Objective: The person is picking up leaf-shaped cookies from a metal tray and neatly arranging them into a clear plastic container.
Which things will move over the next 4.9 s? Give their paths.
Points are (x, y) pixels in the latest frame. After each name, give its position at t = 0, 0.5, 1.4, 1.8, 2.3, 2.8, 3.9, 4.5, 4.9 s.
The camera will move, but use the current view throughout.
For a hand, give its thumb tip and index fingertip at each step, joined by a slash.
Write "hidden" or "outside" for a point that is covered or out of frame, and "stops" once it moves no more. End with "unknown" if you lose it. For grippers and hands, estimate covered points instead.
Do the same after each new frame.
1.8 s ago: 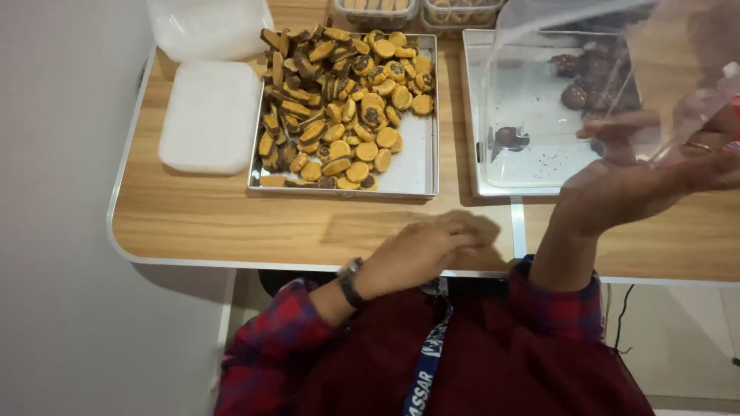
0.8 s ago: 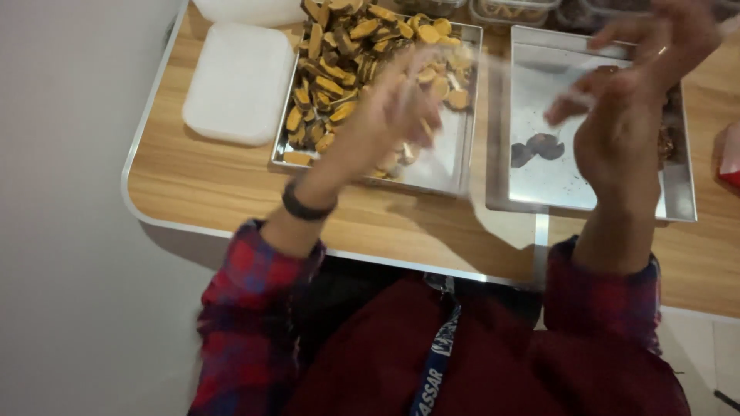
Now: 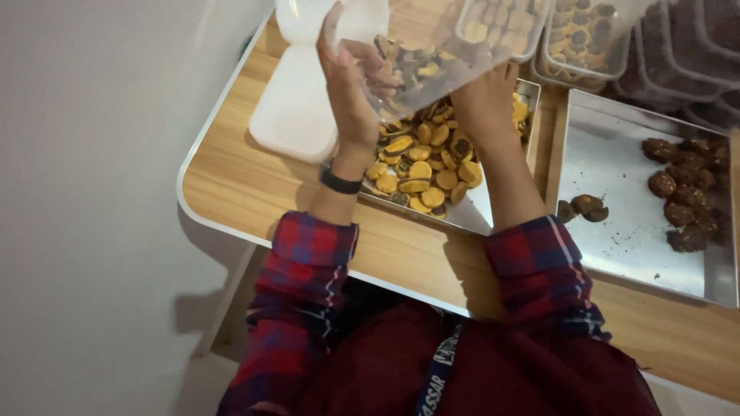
clear plastic container: (445, 52) (446, 53) (481, 75) (481, 77) (359, 51) (354, 55) (374, 59) (380, 58) (376, 52)
leaf-shaped cookie: hidden hidden (434, 125) (432, 131) (356, 78) (351, 77) (367, 85) stops
left hand: (344, 56)/(335, 10) (364, 64)/(357, 27) (392, 83)/(399, 43) (395, 83)/(402, 47) (286, 56)/(277, 22) (282, 56)/(287, 29) (304, 61)/(303, 28) (308, 59)/(301, 25) (305, 60)/(299, 20)
right hand: (447, 80)/(454, 85) (438, 73)/(446, 73) (451, 129)/(445, 112) (445, 115)/(437, 128) (457, 96)/(451, 83) (400, 122)/(408, 105) (393, 119)/(407, 117) (396, 117)/(403, 114) (420, 123)/(429, 112)

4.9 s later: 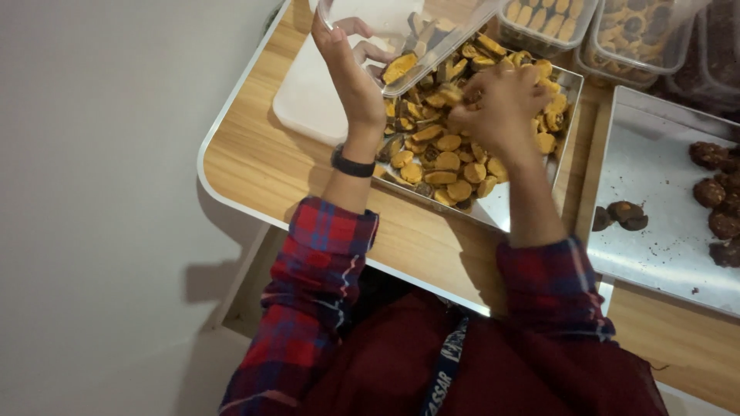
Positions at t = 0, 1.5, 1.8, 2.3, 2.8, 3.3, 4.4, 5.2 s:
clear plastic container: (410, 32) (393, 36) (380, 32) (416, 31) (494, 60) (531, 90) (411, 35) (503, 48)
leaf-shaped cookie: (399, 68) (386, 64) (379, 63) (394, 70) (448, 118) (473, 132) (390, 70) (454, 111)
leaf-shaped cookie: (451, 95) (368, 50) (361, 50) (378, 54) (439, 99) (471, 112) (373, 57) (446, 91)
leaf-shaped cookie: hidden hidden hidden hidden (474, 96) (471, 92) (363, 40) (439, 73)
left hand: (336, 37)/outside (321, 31)/(327, 7) (311, 31)/outside (334, 33)/outside (413, 57)/(423, 28) (453, 62)/(471, 36) (330, 31)/(346, 42) (416, 53)/(420, 15)
right hand: (450, 111)/(460, 101) (460, 85)/(462, 77) (439, 137)/(438, 148) (434, 144)/(432, 138) (470, 115)/(481, 91) (492, 92)/(473, 86) (436, 129)/(422, 116) (480, 70)/(490, 64)

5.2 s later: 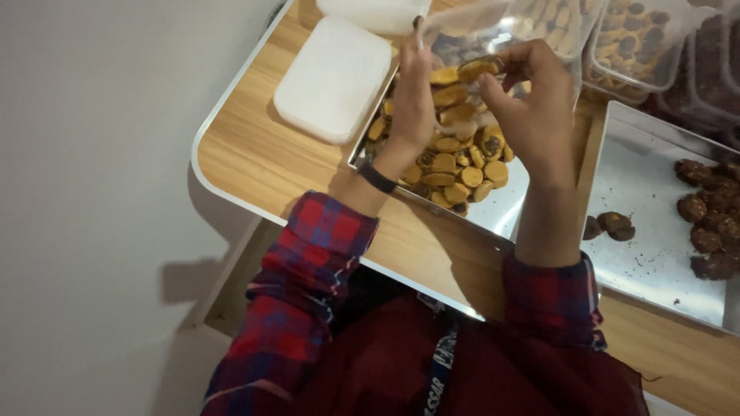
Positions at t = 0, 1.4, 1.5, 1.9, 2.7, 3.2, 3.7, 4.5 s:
clear plastic container: (509, 55) (429, 34) (415, 28) (420, 29) (428, 30) (433, 35) (452, 35) (505, 78)
leaf-shaped cookie: (457, 114) (405, 78) (397, 67) (397, 66) (404, 69) (408, 75) (421, 85) (450, 119)
leaf-shaped cookie: (450, 95) (390, 62) (381, 52) (382, 51) (389, 54) (395, 60) (409, 67) (447, 100)
leaf-shaped cookie: (444, 76) (380, 46) (370, 36) (371, 35) (379, 37) (385, 42) (402, 48) (448, 80)
leaf-shaped cookie: (480, 69) (371, 28) (361, 19) (362, 18) (371, 18) (376, 24) (398, 29) (450, 61)
left hand: (423, 55)/(428, 17) (344, 38)/(349, 5) (335, 35)/outside (336, 27)/outside (345, 32)/outside (354, 41)/(348, 3) (375, 37)/(379, 4) (432, 52)/(437, 19)
right hand: (486, 75)/(497, 69) (535, 67)/(526, 55) (513, 72)/(496, 73) (485, 93)/(470, 74) (509, 70)/(509, 51) (493, 84)/(497, 75) (485, 76)/(493, 79) (502, 50)/(502, 37)

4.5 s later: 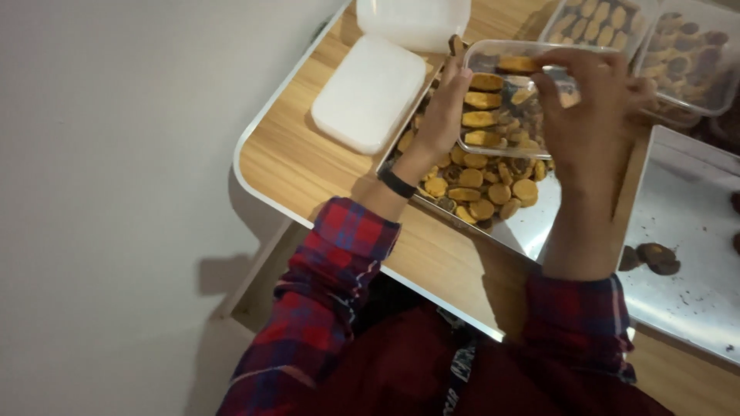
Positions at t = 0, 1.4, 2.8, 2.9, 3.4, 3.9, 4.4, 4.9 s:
leaf-shaped cookie: (518, 65) (483, 70) (484, 68) (486, 69) (484, 69) (485, 72) (487, 73) (481, 69)
left hand: (467, 73)/(475, 41) (462, 71)/(483, 55) (463, 70)/(480, 50) (464, 72)/(480, 49) stops
right hand: (539, 73)/(539, 61) (497, 134)/(495, 124) (489, 118)/(498, 109) (484, 122)/(493, 117) (493, 119)/(481, 107) (503, 128)/(497, 137) (492, 139)/(495, 137) (493, 123)/(497, 127)

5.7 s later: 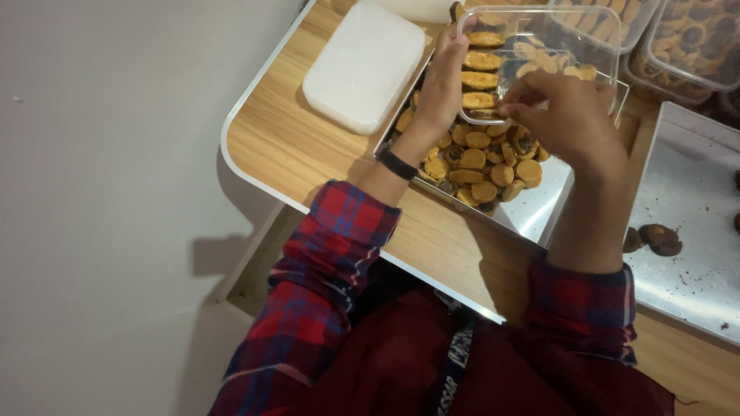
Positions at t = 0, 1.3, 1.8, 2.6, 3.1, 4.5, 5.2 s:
clear plastic container: (538, 65) (432, 29) (438, 31) (487, 35) (543, 86) (553, 86) (551, 77)
leaf-shaped cookie: (484, 113) (462, 142) hidden hidden hidden hidden hidden
leaf-shaped cookie: (479, 101) (417, 35) (423, 38) (441, 57) (490, 103) (498, 107) (496, 98)
leaf-shaped cookie: (480, 81) (407, 27) (411, 28) (435, 42) (491, 89) (498, 90) (498, 82)
leaf-shaped cookie: (482, 61) (396, 21) (398, 22) (429, 28) (490, 75) (499, 73) (502, 65)
leaf-shaped cookie: (484, 39) (387, 16) (401, 16) (424, 16) (492, 66) (503, 61) (506, 50)
leaf-shaped cookie: hidden hidden hidden (489, 107) (530, 116) (511, 123) (493, 120)
left hand: (461, 43)/(477, 18) (374, 14)/(393, 11) (376, 14)/outside (407, 16)/(429, 5) (475, 48)/(489, 53) (482, 52)/(496, 41) (478, 56)/(493, 30)
right hand: (498, 109)/(505, 110) (464, 124)/(462, 130) (467, 112)/(429, 80) (503, 87)/(498, 78) (535, 87)/(568, 134) (527, 122)/(530, 118) (501, 119)/(517, 100)

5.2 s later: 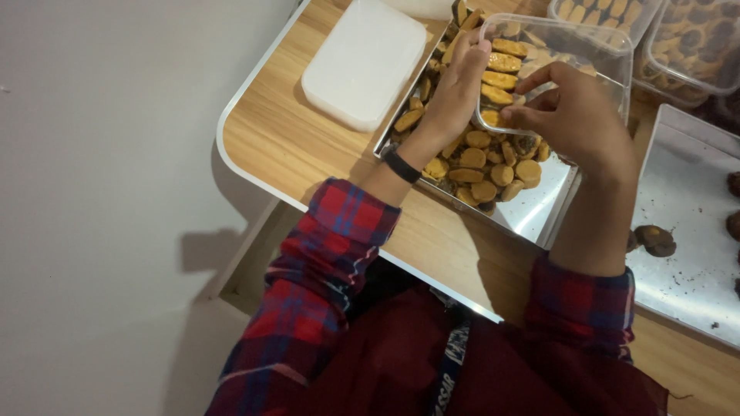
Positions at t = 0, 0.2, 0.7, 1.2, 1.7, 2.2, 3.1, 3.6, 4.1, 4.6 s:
clear plastic container: (553, 76) (560, 76) (556, 80) (558, 80) (560, 84) (563, 90) (562, 85) (561, 76) (565, 85) (562, 85)
leaf-shaped cookie: (497, 96) (499, 95) (500, 104) (499, 99) (504, 104) (506, 108) (503, 104) (503, 97) (507, 104) (506, 108)
leaf-shaped cookie: (504, 62) (511, 62) (509, 71) (515, 65) (518, 71) (511, 76) (506, 71) (503, 64) (510, 71) (507, 72)
leaf-shaped cookie: (509, 47) (515, 47) (515, 54) (527, 52) (529, 55) (515, 61) (512, 57) (508, 50) (515, 56) (512, 59)
leaf-shaped cookie: (494, 118) (495, 114) (502, 122) (503, 120) (506, 124) (511, 128) (510, 123) (508, 117) (509, 123) (521, 115)
left hand: (480, 53)/(495, 27) (491, 54)/(495, 24) (492, 56)/(499, 30) (488, 57)/(498, 31) (493, 55)/(502, 38) (494, 58)/(507, 42) (494, 55)/(504, 37) (486, 48)/(502, 35) (494, 52)/(505, 39) (490, 55)/(504, 38)
right hand: (502, 117)/(519, 99) (504, 117)/(516, 98) (507, 107)/(520, 105) (502, 105)/(521, 99) (514, 95)/(534, 62) (514, 94)/(526, 55) (515, 107)/(510, 68) (542, 105)/(543, 97) (520, 126)/(530, 126) (536, 103)/(533, 112)

